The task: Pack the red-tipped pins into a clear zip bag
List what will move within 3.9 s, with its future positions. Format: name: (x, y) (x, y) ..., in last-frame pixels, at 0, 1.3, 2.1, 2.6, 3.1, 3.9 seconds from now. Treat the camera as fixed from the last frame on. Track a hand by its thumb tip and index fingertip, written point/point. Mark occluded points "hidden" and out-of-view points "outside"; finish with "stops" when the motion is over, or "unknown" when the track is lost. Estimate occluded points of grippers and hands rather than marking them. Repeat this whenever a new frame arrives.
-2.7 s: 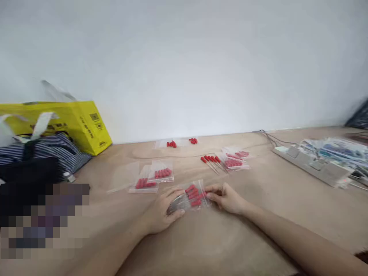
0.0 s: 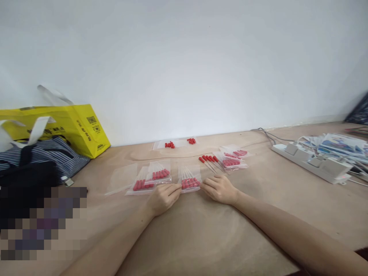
clear zip bag full of red pins: (189, 180) (188, 178) (193, 178) (148, 171) (151, 170) (151, 170)
clear zip bag: (122, 179) (122, 179) (122, 179) (122, 179) (119, 172) (176, 194)
left hand: (180, 192)/(184, 192) (181, 189)/(184, 191) (193, 177)/(192, 175) (145, 169)/(142, 165) (117, 161)/(113, 156) (191, 203)/(188, 187)
right hand: (202, 188)/(203, 188) (204, 186)/(202, 188) (210, 186)/(209, 187) (208, 187)/(208, 189) (208, 189)/(208, 191) (204, 202)/(199, 192)

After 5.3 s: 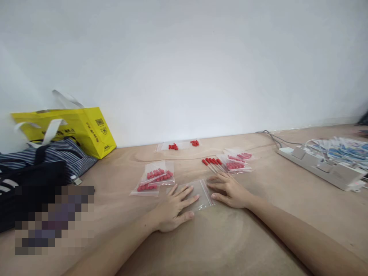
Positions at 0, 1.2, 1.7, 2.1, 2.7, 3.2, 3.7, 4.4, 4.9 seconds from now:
right hand: (212, 196)/(207, 188) (211, 202)/(206, 198) (212, 203)/(205, 196) (211, 206)/(204, 201) (212, 217)/(200, 198) (210, 211)/(206, 209) (210, 220)/(197, 202) (209, 168)/(209, 164) (207, 171)/(206, 169)

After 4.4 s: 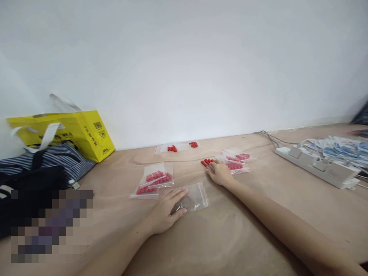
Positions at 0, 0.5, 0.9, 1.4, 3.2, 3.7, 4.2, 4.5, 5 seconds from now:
red-tipped pin: (205, 165) (204, 166) (197, 174) (197, 174) hidden (221, 179) (200, 193) (194, 201) (194, 201)
red-tipped pin: hidden hidden hidden (215, 173) (191, 197) stops
red-tipped pin: (212, 167) (212, 167) (212, 167) (212, 167) (212, 167) (212, 167) (212, 167) (212, 167) (196, 163)
left hand: (185, 210)/(188, 192) (185, 210)/(189, 192) (186, 210)/(190, 193) (186, 210)/(190, 193) (176, 213)/(181, 196) stops
right hand: (208, 170)/(208, 166) (206, 172)/(205, 170) (212, 169)/(210, 168) (213, 162)/(215, 163) unknown

